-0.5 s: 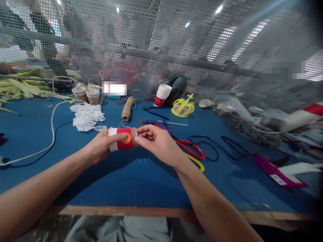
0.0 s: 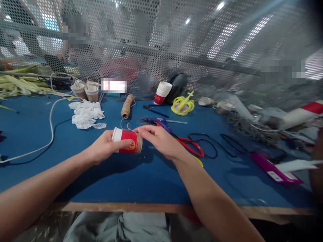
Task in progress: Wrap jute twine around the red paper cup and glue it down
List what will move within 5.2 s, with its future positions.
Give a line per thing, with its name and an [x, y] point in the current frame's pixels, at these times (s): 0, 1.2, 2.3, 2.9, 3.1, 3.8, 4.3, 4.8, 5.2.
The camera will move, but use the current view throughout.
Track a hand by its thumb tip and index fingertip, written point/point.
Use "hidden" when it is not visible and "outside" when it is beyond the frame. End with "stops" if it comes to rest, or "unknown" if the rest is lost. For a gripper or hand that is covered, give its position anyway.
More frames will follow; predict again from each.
red paper cup with twine-wrapped base: [128, 141] [126, 148] [128, 148] [122, 140] [121, 139] [124, 139] [132, 156] [132, 157] [124, 144]
jute twine strand: [134, 131] [141, 136] [137, 134] [135, 130] [127, 125] [138, 126] [125, 134] [125, 135] [117, 123]
left hand: [134, 142]/[133, 142] [133, 144]/[127, 148] [134, 145]/[127, 149] [127, 131]/[128, 133] [126, 129]/[128, 132] [131, 135]/[128, 138] [139, 155]/[126, 161] [138, 149]/[128, 158] [130, 137]/[125, 144]
right hand: [137, 130]/[134, 133] [139, 130]/[139, 127] [137, 133]/[136, 131] [138, 130]/[138, 134] [132, 140]/[133, 140] [140, 126]/[137, 128] [130, 142]/[125, 140] [135, 132]/[133, 133] [165, 125]/[168, 126]

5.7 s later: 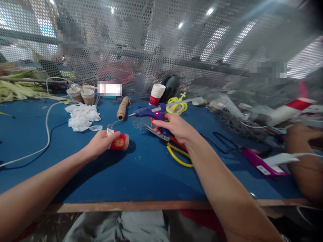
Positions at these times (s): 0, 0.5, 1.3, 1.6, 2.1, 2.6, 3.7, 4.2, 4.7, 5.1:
blue hot glue gun: [153, 112] [151, 136] [149, 138] [149, 139] [151, 136] [152, 136] [151, 133] [151, 136] [149, 140] [151, 138]
right hand: [152, 124]/[154, 123] [147, 144]/[156, 151] [148, 145]/[151, 150] [148, 145]/[153, 151] [149, 142]/[153, 149] [150, 144]/[159, 153] [150, 140]/[159, 150] [150, 143]/[155, 150] [148, 147]/[154, 154] [149, 145]/[153, 151]

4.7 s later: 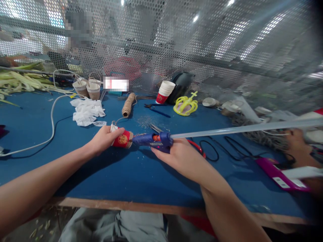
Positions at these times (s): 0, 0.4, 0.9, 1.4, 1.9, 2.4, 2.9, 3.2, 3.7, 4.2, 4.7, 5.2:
red paper cup with twine-wrapped base: [122, 138] [122, 139] [124, 140] [124, 140] [123, 139] [122, 139] [122, 138] [121, 134] [122, 134] [130, 145] [129, 147] [129, 149]
blue hot glue gun: [155, 140] [157, 138] [156, 133] [157, 132] [158, 134] [157, 138] [157, 137] [167, 119] [162, 118] [163, 121] stops
jute twine strand: [118, 121] [118, 121] [118, 121] [118, 121] [118, 121] [118, 121] [118, 121] [118, 121] [118, 121] [122, 125] [144, 132] [144, 135]
left hand: [127, 130]/[123, 138] [126, 131]/[121, 139] [126, 136]/[120, 145] unknown
right hand: [153, 147]/[158, 155] [154, 145]/[158, 151] [152, 140]/[164, 152] [153, 141]/[166, 152] [155, 141]/[162, 152] [153, 146]/[157, 151] [153, 146]/[157, 151] [162, 127]/[166, 130] [159, 118]/[166, 125] [121, 123]/[124, 142] [144, 118]/[143, 121] [145, 120]/[145, 125]

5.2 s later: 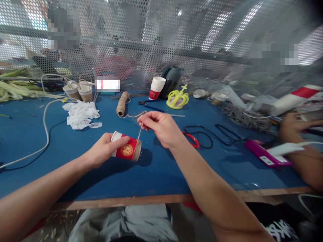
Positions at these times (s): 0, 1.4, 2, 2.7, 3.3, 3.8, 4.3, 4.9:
red paper cup with twine-wrapped base: [126, 147] [127, 147] [126, 147] [126, 146] [125, 146] [125, 145] [118, 135] [119, 135]
jute twine strand: [140, 132] [140, 132] [138, 133] [140, 132] [136, 132] [132, 131] [121, 121] [121, 121]
left hand: [131, 137]/[124, 147] [131, 141]/[124, 152] [131, 145]/[123, 155] [131, 144]/[124, 154] [129, 145]/[121, 157] [128, 140]/[123, 150] [120, 123]/[121, 130] [122, 125]/[124, 131]
right hand: [139, 117]/[140, 122] [138, 118]/[139, 123] [133, 124]/[134, 129] [136, 121]/[138, 126] [131, 128]/[133, 134] [130, 129]/[132, 135] [127, 134]/[131, 134] [129, 136]/[132, 137]

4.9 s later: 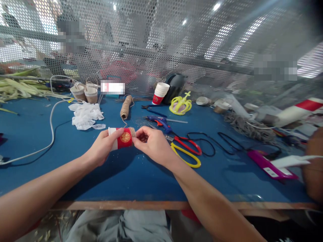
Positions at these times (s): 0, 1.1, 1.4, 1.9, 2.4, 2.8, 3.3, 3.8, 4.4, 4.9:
jute twine strand: [125, 124] [125, 124] [125, 124] [125, 124] [125, 124] [125, 124] [137, 129] [137, 130] [138, 129] [133, 134]
left hand: [126, 128]/[127, 134] [127, 131]/[130, 134] [129, 132]/[132, 136] [130, 133]/[132, 137] [130, 134]/[133, 137] [129, 132]/[131, 137] [126, 126]/[126, 134] [126, 127]/[127, 134] [129, 133]/[132, 137] [133, 139]/[130, 142]
right hand: [133, 139]/[135, 140] [133, 138]/[136, 141] [134, 137]/[137, 140] [134, 137]/[138, 141] [134, 136]/[138, 141] [135, 134]/[137, 138] [140, 128]/[143, 133] [139, 130]/[139, 132] [137, 132]/[141, 137] [137, 130]/[130, 134]

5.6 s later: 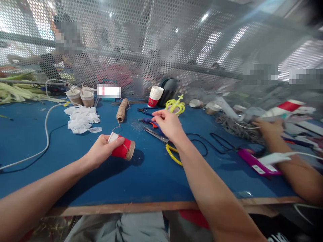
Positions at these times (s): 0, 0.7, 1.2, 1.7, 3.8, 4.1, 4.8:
blue hot glue gun: [151, 123] [160, 116] [153, 137] [153, 140] [154, 143] [154, 143] [154, 139]
right hand: [154, 120]/[150, 118] [155, 126]/[156, 126] [148, 146]/[152, 153] [149, 148]/[154, 157] [151, 152]/[156, 161] [151, 152]/[157, 161] [151, 148]/[157, 157]

